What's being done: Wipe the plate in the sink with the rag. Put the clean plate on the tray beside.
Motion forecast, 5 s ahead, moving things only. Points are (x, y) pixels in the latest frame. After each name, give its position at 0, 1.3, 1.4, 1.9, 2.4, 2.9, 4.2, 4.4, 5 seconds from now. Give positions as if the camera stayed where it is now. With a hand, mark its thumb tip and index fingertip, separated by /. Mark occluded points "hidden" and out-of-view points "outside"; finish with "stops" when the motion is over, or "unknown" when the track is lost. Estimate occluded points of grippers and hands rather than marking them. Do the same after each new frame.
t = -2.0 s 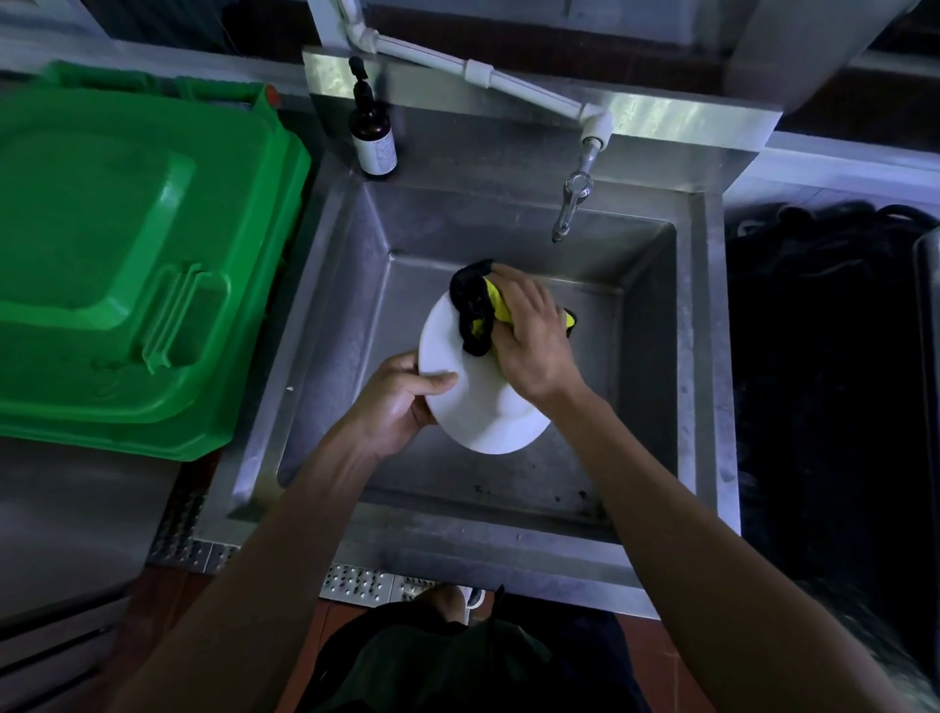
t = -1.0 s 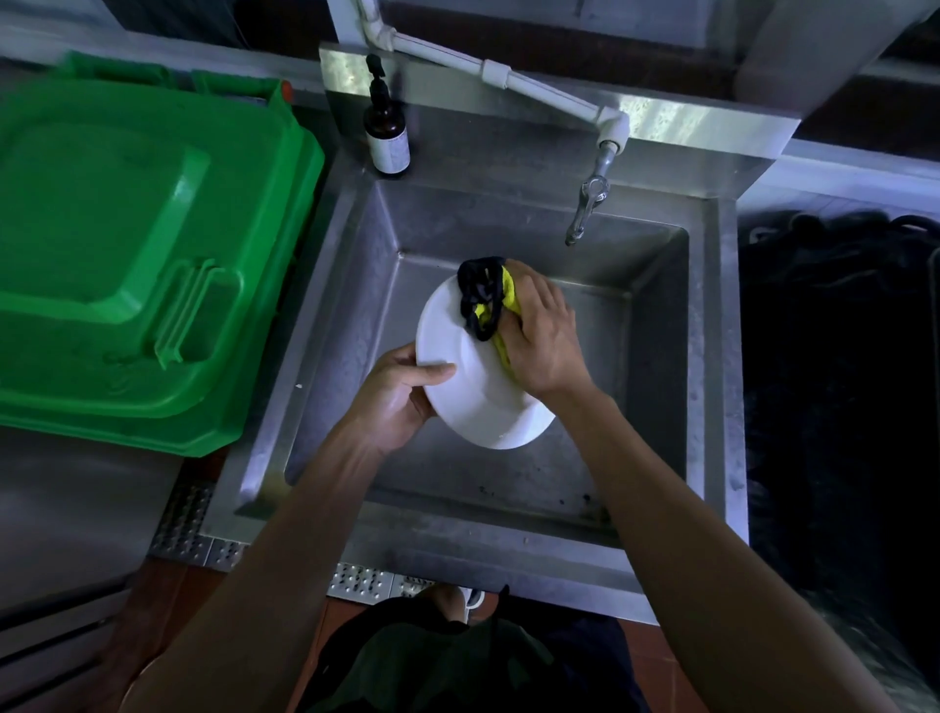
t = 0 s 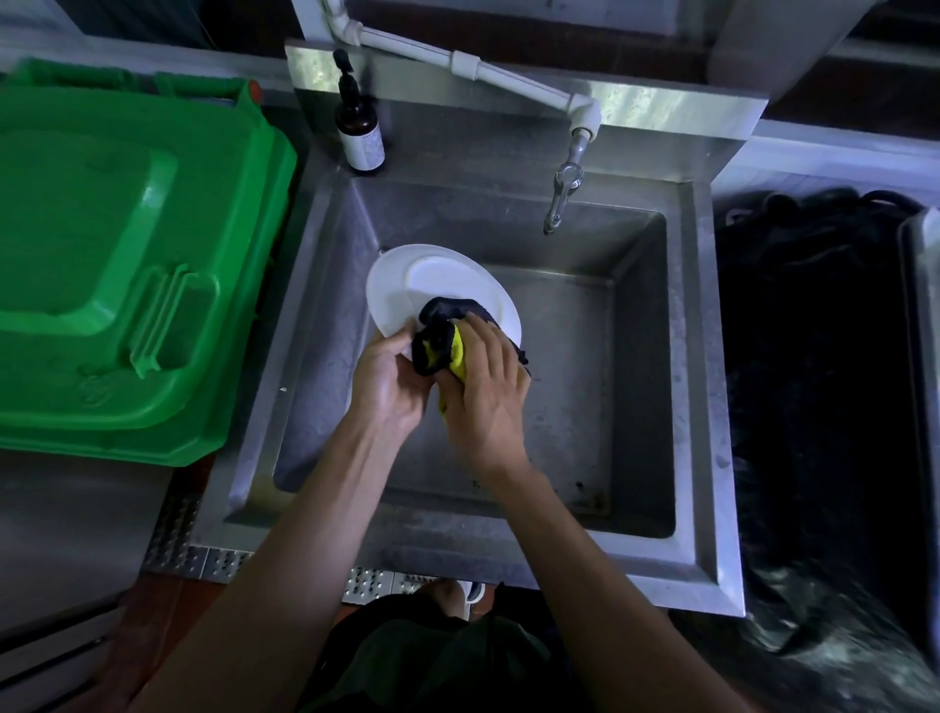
white plate: (441, 301) (521, 363) (525, 362) (689, 288) outside outside outside stops
yellow and black rag: (451, 341) (566, 327) (566, 326) (724, 354) outside outside outside outside (695, 450)
left hand: (417, 326)/(438, 312) (504, 372)/(517, 356) (517, 365)/(534, 354) (656, 312)/(654, 327) outside outside outside outside (668, 394)/(671, 378)
right hand: (445, 376)/(459, 325) (587, 345)/(580, 293) (589, 348)/(582, 292) (752, 380)/(751, 310) outside outside outside outside (728, 476)/(697, 430)

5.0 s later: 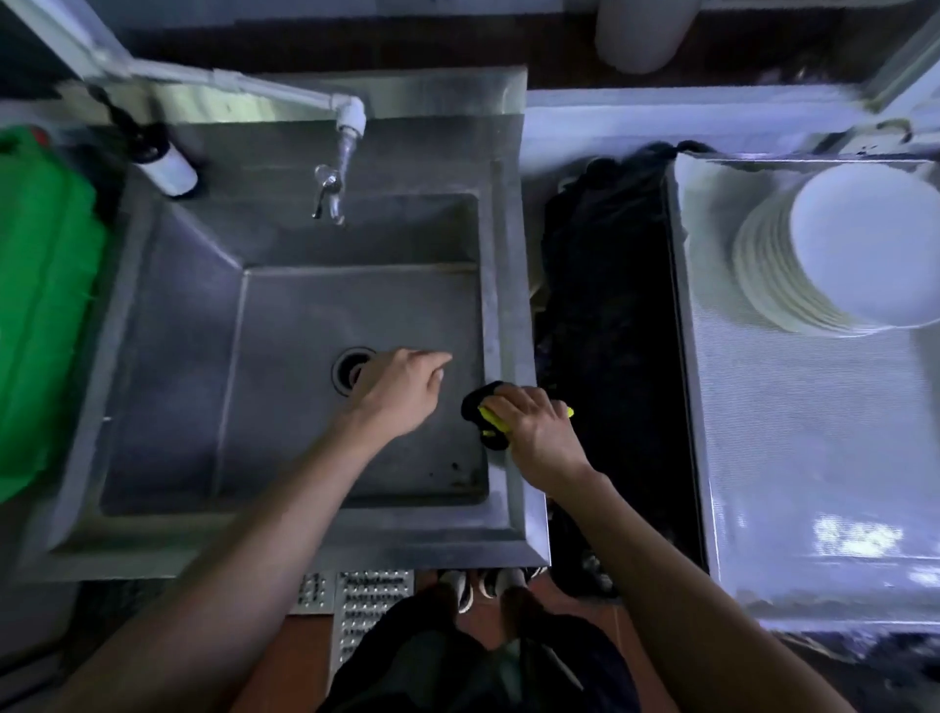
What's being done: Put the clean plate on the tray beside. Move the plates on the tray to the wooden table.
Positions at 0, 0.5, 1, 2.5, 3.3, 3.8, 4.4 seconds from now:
white plate: (872, 244) (872, 244) (872, 244) (866, 250) (870, 263) (877, 266) (934, 311)
yellow and black rag: (496, 416) (494, 427) (520, 425) stops
stack of white plates: (858, 248) (858, 248) (858, 248) (831, 261) (834, 272) (840, 276) (887, 319)
left hand: (438, 368)/(449, 352) (457, 382)/(471, 365) (583, 304)/(598, 297) (822, 233)/(824, 174) (826, 248)/(822, 185) (836, 251)/(831, 187) (895, 284)/(888, 216)
right hand: (517, 436)/(488, 397) (491, 450)/(488, 406) (701, 345)/(720, 310) (921, 254)/outside (928, 272)/outside (932, 276)/outside outside

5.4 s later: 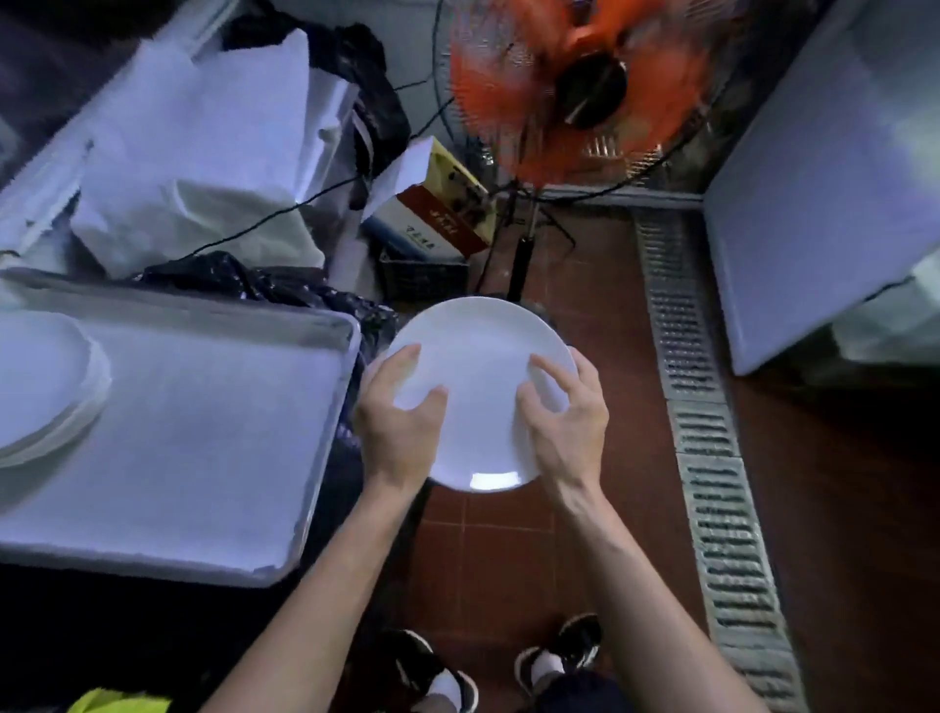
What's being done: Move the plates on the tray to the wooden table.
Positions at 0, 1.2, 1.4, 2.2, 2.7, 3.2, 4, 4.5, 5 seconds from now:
white plate: (479, 393) outside outside outside outside outside outside outside outside
stack of white plates: (479, 395) outside outside outside outside outside outside outside outside
left hand: (437, 392)/(418, 349) outside outside outside outside outside outside outside outside
right hand: (522, 390)/(521, 362) outside outside outside outside outside outside outside outside

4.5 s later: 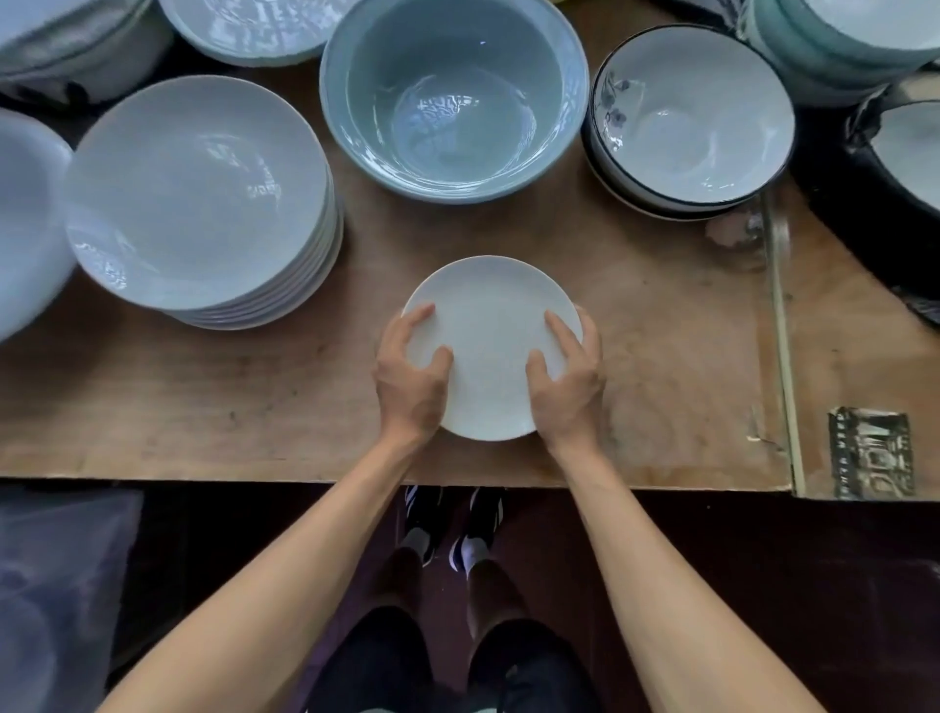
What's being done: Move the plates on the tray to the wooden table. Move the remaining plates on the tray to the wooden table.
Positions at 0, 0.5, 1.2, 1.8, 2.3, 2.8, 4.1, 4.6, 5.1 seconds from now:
white plate: (491, 347) (484, 351) (490, 370) hidden hidden hidden hidden hidden hidden
stack of white plates: (491, 350) (484, 352) (489, 371) hidden hidden hidden hidden hidden hidden
left hand: (442, 352)/(434, 309) (436, 352)/(435, 310) (691, 506)/(718, 471) outside outside outside unknown
right hand: (537, 353)/(547, 318) (537, 355)/(549, 321) (742, 587)/(757, 553) outside outside outside unknown

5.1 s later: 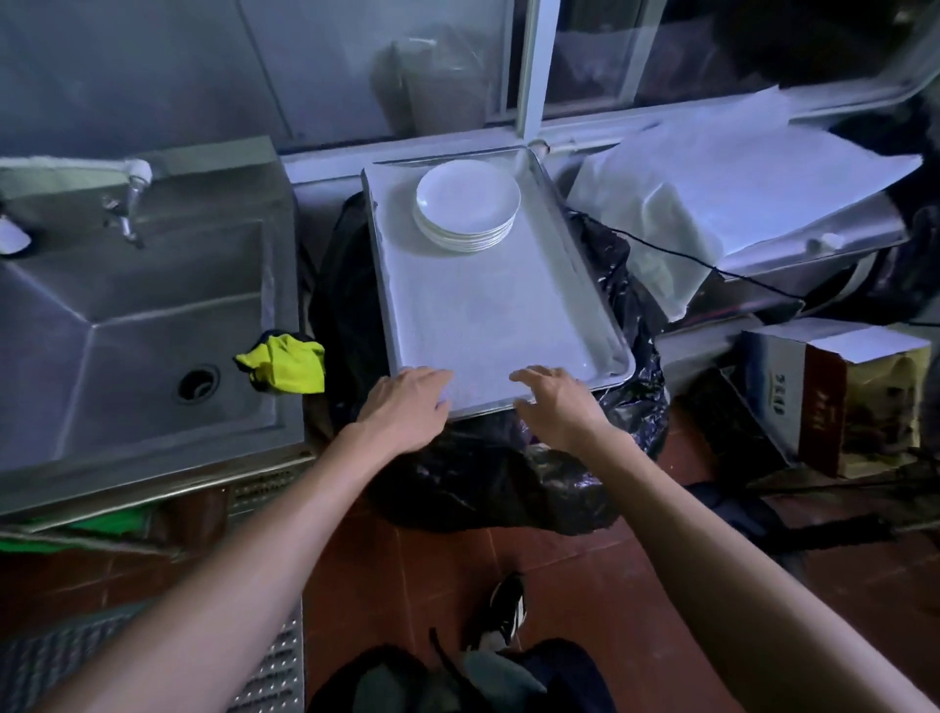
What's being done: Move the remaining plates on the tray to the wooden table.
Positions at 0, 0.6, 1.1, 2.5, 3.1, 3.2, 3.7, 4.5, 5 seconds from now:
stack of white plates: (467, 203) (467, 203) (470, 203) (474, 222) (481, 236) (483, 239) (506, 248) (678, 396) outside
left hand: (444, 397)/(444, 379) (432, 265)/(427, 246) (427, 206)/(414, 189) (444, 210)/(422, 188) (452, 225)/(430, 204) (454, 228)/(432, 207) (472, 239)/(453, 206) (649, 359)/(668, 326) outside
right hand: (522, 401)/(514, 375) (498, 268)/(496, 247) (497, 209)/(504, 188) (502, 206)/(514, 179) (511, 215)/(524, 191) (513, 220)/(526, 194) (536, 230)/(539, 204) (726, 416)/(756, 394) outside

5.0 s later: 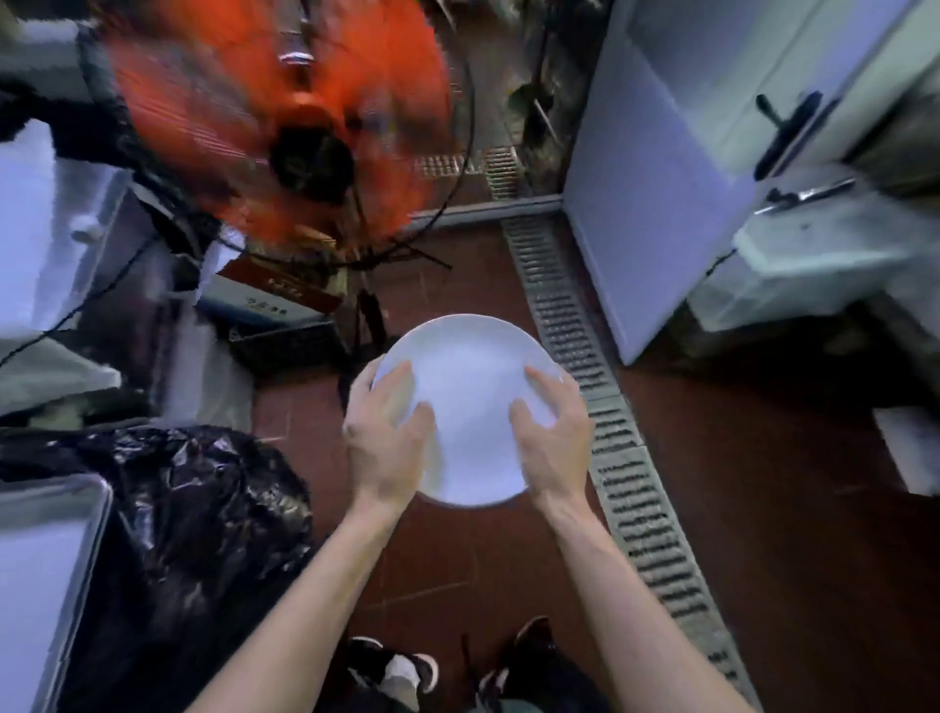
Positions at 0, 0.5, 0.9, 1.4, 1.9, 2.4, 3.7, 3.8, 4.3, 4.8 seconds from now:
stack of white plates: (467, 410) (799, 428) outside outside outside outside outside outside outside outside
left hand: (421, 408)/(402, 368) (741, 406)/(752, 366) (921, 389)/(932, 355) outside outside outside outside outside outside outside
right hand: (512, 406)/(519, 370) (848, 444)/(865, 415) outside outside outside outside outside outside outside outside

